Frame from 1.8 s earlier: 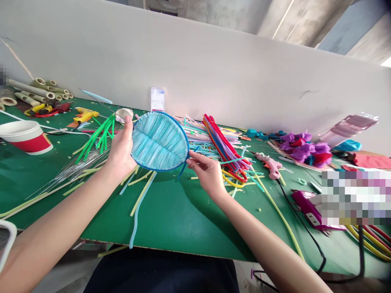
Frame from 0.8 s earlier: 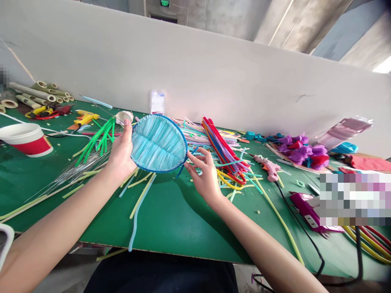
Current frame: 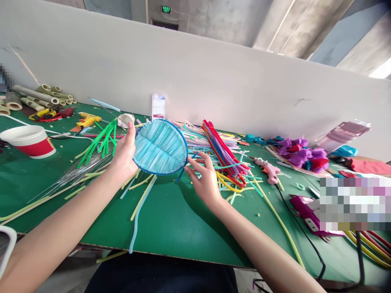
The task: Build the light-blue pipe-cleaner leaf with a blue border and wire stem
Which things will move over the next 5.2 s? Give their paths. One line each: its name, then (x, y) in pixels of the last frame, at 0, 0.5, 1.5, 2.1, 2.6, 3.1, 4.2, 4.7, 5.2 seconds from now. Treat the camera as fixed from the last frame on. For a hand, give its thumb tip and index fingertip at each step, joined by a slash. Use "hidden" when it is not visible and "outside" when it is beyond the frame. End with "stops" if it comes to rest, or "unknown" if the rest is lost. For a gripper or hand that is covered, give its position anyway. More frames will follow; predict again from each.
light-blue pipe-cleaner leaf with blue border and wire stem: (160, 147) (161, 147) (160, 149) (173, 145) (171, 150) (172, 152) (180, 149) (183, 149) (201, 133)
left hand: (132, 120)/(146, 127) (137, 123)/(150, 125) (151, 119)/(152, 126) (191, 127)/(186, 94) (191, 131)/(190, 97) (193, 133)/(192, 102) (199, 135)/(198, 96) (203, 138)/(200, 98) (184, 99)/(180, 103)
right hand: (187, 167)/(184, 157) (188, 166)/(186, 155) (239, 135)/(242, 133) (196, 121)/(187, 114) (194, 125)/(185, 124) (195, 129)/(188, 128) (196, 118)/(192, 129) (192, 126)/(194, 131) (218, 110)/(218, 116)

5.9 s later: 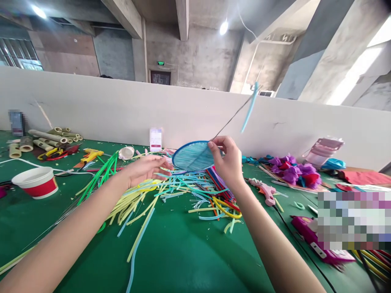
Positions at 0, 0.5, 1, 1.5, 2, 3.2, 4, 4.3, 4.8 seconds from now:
light-blue pipe-cleaner leaf with blue border and wire stem: (194, 156) (178, 167) (184, 143) (180, 142) (186, 149) (187, 151) (181, 147) stops
left hand: (170, 154)/(170, 166) (170, 166)/(170, 159) (180, 133)/(177, 124) (178, 128)/(174, 121) (188, 137)/(182, 128) (190, 141)/(186, 132) (183, 136)/(179, 128) stops
right hand: (210, 143)/(210, 146) (193, 181)/(197, 163) (207, 130)/(208, 125) (220, 128)/(209, 132) (201, 140)/(206, 131) (235, 122)/(231, 127) (249, 120)/(240, 143) (216, 135)/(216, 140) (236, 122)/(227, 144)

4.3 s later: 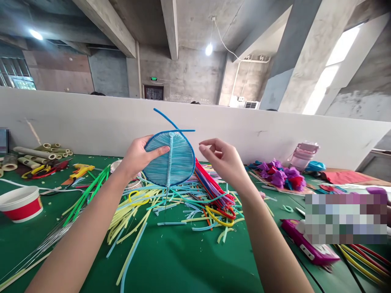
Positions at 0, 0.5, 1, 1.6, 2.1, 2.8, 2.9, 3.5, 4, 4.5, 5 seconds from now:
light-blue pipe-cleaner leaf with blue border and wire stem: (169, 160) (168, 159) (169, 158) (168, 158) (166, 158) (169, 159) (168, 159) (167, 159) (167, 158) (174, 164) (176, 165)
left hand: (170, 149)/(167, 141) (170, 148)/(166, 141) (170, 148)/(167, 141) (170, 147)/(166, 141) (168, 146)/(165, 140) (170, 147)/(167, 141) (170, 147)/(167, 141) (168, 148)/(165, 141) (168, 147)/(166, 141) (176, 153)/(174, 143) (179, 154)/(177, 145)
right hand: (200, 147)/(201, 152) (213, 136)/(209, 155) (215, 134)/(206, 152) (197, 150)/(190, 159) (195, 151)/(197, 158) (195, 149)/(192, 146) (201, 144)/(194, 149) (216, 136)/(214, 163) (208, 147)/(205, 140) (197, 144)/(191, 140) (199, 146)/(192, 142)

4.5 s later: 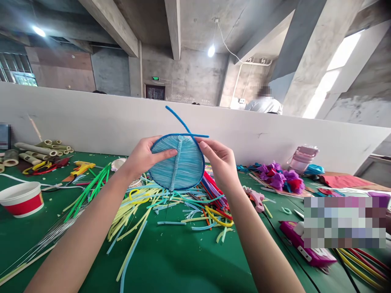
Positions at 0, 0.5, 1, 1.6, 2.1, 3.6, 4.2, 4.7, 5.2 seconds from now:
left hand: (179, 152)/(176, 143) (182, 154)/(179, 145) (182, 148)/(177, 145) (186, 136)/(178, 134) (183, 139)/(173, 137) (180, 139)/(170, 135) (179, 138)/(168, 135) (174, 136)/(163, 132) (171, 135)/(161, 132)
right hand: (200, 144)/(193, 140) (201, 146)/(194, 142) (201, 147)/(193, 143) (199, 147)/(192, 142) (203, 143)/(193, 141) (197, 145)/(191, 146) (191, 154)/(190, 146) (194, 154)/(191, 150) (193, 152)/(189, 152)

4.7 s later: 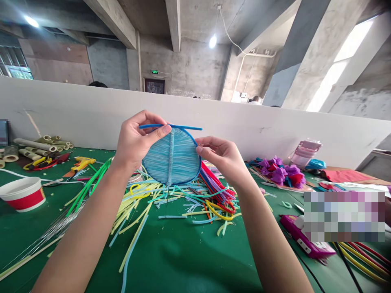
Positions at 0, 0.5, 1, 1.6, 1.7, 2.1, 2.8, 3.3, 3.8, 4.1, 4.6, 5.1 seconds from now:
left hand: (175, 129)/(163, 125) (172, 128)/(161, 125) (173, 129)/(161, 125) (172, 128)/(160, 125) (171, 128)/(159, 124) (168, 127)/(158, 124) (167, 127)/(155, 124) (162, 124)/(152, 123) (165, 126)/(154, 124) (170, 132)/(159, 119) (171, 132)/(159, 118) (170, 131)/(156, 118)
right hand: (196, 148)/(192, 144) (194, 145)/(190, 146) (191, 147)/(191, 147) (189, 146)/(191, 149) (189, 146)/(191, 149) (188, 148)/(191, 151) (190, 151)/(190, 155) (194, 145)/(189, 147) (190, 149)/(190, 151) (194, 147)/(191, 151) stops

